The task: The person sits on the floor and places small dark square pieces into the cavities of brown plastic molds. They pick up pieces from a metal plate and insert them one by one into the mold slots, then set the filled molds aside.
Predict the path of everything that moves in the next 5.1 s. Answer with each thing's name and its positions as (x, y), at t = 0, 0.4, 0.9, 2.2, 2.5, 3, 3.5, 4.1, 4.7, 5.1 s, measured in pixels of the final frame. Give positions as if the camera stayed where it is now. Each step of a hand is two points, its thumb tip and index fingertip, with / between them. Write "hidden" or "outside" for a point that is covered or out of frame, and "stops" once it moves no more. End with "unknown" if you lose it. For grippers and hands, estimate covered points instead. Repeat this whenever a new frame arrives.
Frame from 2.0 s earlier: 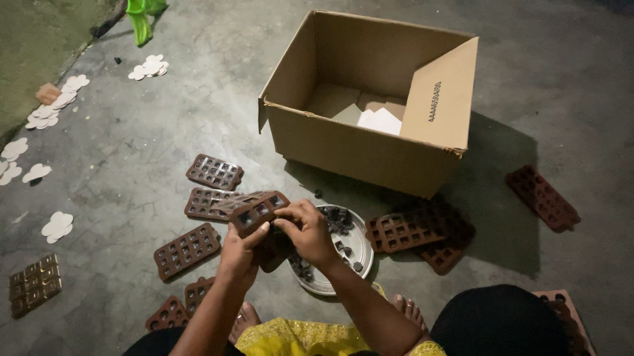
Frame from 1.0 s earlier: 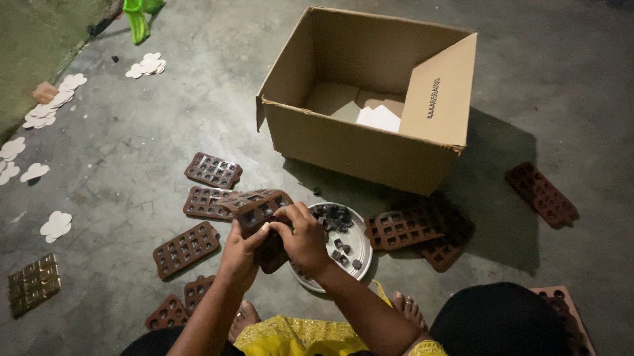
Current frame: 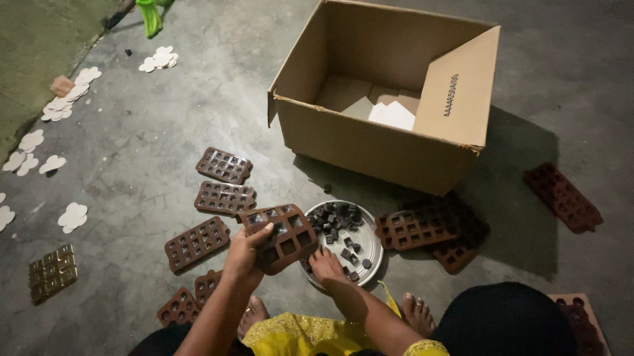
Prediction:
brown chocolate mold: (280, 237) (280, 238) (279, 239) (280, 228) (278, 226) (275, 227) (276, 225) (279, 241) (279, 242) (278, 233)
left hand: (269, 225)/(268, 219) (268, 226)/(268, 221) (268, 226)/(268, 221) (256, 215)/(276, 224) (257, 217)/(272, 220) (257, 216)/(274, 219) (264, 219)/(276, 220) (258, 225)/(268, 229) (259, 228)/(269, 229) (264, 228)/(269, 224)
right hand: (317, 264)/(309, 253) (330, 263)/(331, 260) (331, 260)/(327, 255) (272, 242)/(270, 223) (274, 239)/(271, 220) (275, 239)/(266, 221) (276, 234)/(273, 227) (307, 232)/(312, 226) (329, 261)/(326, 258) (320, 218)/(321, 209)

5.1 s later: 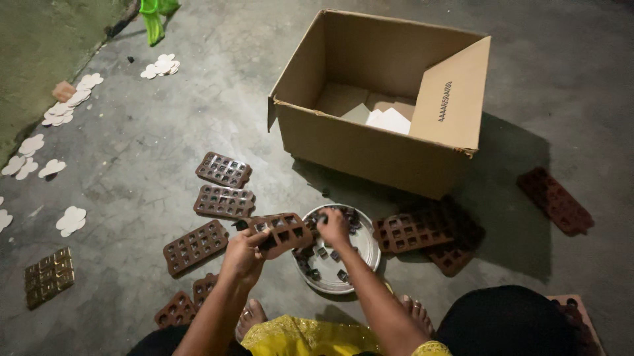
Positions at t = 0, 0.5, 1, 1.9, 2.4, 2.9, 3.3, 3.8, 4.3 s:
brown chocolate mold: (278, 234) (276, 217) (275, 211) (279, 211) (275, 211) (275, 219) stops
left hand: (265, 229)/(270, 225) (269, 222)/(273, 213) (261, 218)/(267, 210) (263, 219)/(271, 211) (258, 219)/(266, 213) (259, 221)/(265, 219) stops
right hand: (320, 220)/(321, 212) (277, 239)/(278, 227) (273, 237)/(277, 232) (267, 237)/(279, 231) (267, 237)/(270, 231) (315, 199)/(315, 196) (312, 260)/(317, 259) (323, 275)/(315, 265) (312, 249)/(312, 240)

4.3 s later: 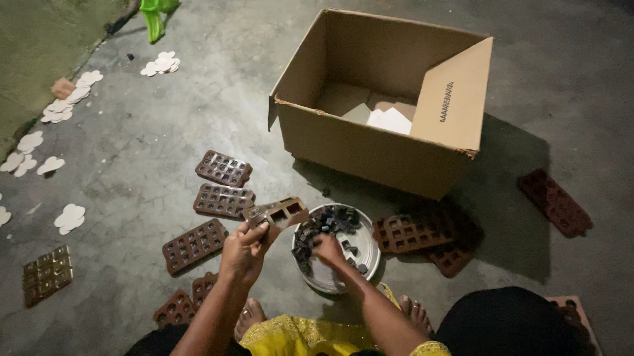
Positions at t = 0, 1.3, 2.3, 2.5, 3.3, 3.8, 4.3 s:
left hand: (264, 224)/(264, 218) (275, 228)/(277, 217) (275, 227)/(273, 215) (276, 228)/(273, 214) (273, 227)/(273, 215) (266, 225)/(271, 216) (261, 226)/(269, 219)
right hand: (312, 248)/(311, 239) (285, 224)/(289, 215) (291, 214)/(293, 211) (293, 213)/(294, 209) (291, 223)/(297, 221) (284, 225)/(288, 220) (279, 230)/(281, 224)

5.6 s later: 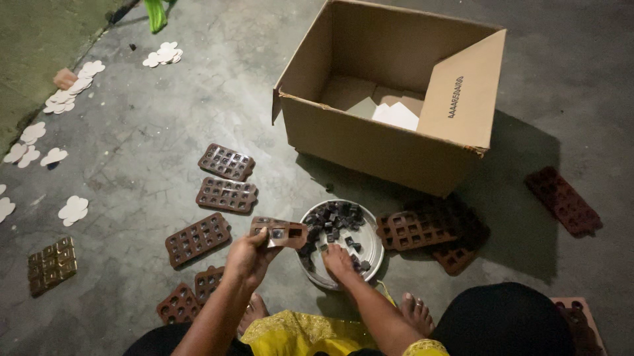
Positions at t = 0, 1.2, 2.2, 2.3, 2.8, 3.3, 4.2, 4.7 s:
brown chocolate mold: (278, 233) (272, 220) (271, 212) (271, 212) (272, 213) (272, 213) (274, 214) (286, 215)
left hand: (261, 229)/(272, 228) (259, 220)/(266, 216) (259, 217)/(265, 210) (258, 216)/(265, 209) (258, 217)/(263, 211) (257, 216)/(264, 209) (259, 218)/(266, 210) (272, 223)/(275, 213)
right hand: (326, 257)/(325, 254) (308, 205)/(310, 198) (286, 221)/(294, 216) (288, 220)/(295, 211) (290, 219)/(292, 207) (294, 216)/(303, 197) (293, 215)/(302, 188) (302, 203)/(300, 194)

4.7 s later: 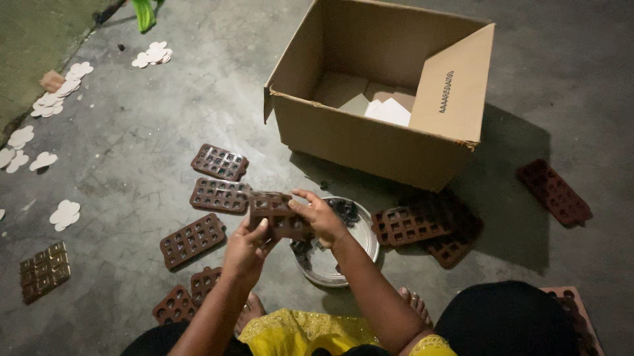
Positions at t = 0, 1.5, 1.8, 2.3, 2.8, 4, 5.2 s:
brown chocolate mold: (278, 215) (486, 110) (570, 200) (552, 319) (557, 318) hidden hidden
brown chocolate mold: (414, 221) (414, 221) (414, 221) (414, 221) (414, 221) (410, 225) (263, 211)
left hand: (264, 222)/(267, 213) (305, 221)/(314, 212) (300, 222)/(310, 215) (298, 229)/(308, 223) (299, 228)/(309, 222) (287, 224)/(298, 219) (257, 216)/(269, 211)
right hand: (293, 202)/(292, 193) (476, 91)/(504, 46) (586, 186)/(611, 178) (542, 291)/(549, 304) (530, 298)/(541, 308) (387, 231)/(384, 214) (304, 232)/(289, 215)

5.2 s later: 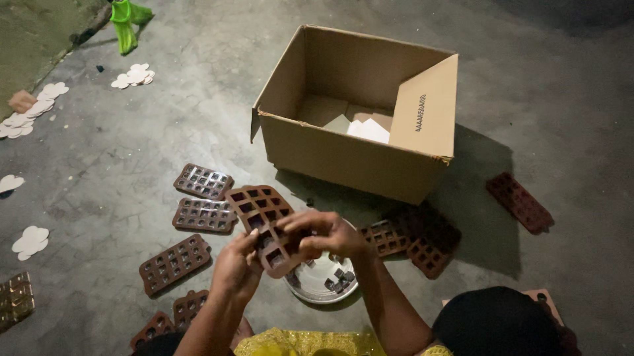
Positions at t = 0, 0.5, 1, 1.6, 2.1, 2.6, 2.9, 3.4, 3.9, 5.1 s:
brown chocolate mold: (266, 227) (268, 239) (275, 246) (263, 244) (276, 236) (273, 235) (274, 235) (285, 242) (278, 231) (261, 240)
small dark square piece: hidden hidden hidden hidden (298, 197) (280, 213) (286, 213) hidden hidden hidden
left hand: (252, 233)/(263, 228) (252, 237)/(256, 229) (255, 240)/(262, 236) (246, 249)/(250, 239) (262, 254)/(253, 224) (267, 230)/(261, 217) (259, 226)/(268, 225) (261, 225)/(276, 235) (254, 225)/(268, 224) (222, 228)/(238, 220)
right hand: (302, 246)/(287, 231) (303, 237)/(305, 223) (316, 263)/(313, 257) (319, 255)/(318, 246) (295, 205)/(296, 190) (279, 223)/(284, 207) (282, 223)/(289, 208) (273, 236)/(275, 224) (269, 239)/(277, 231) (308, 254)/(306, 237)

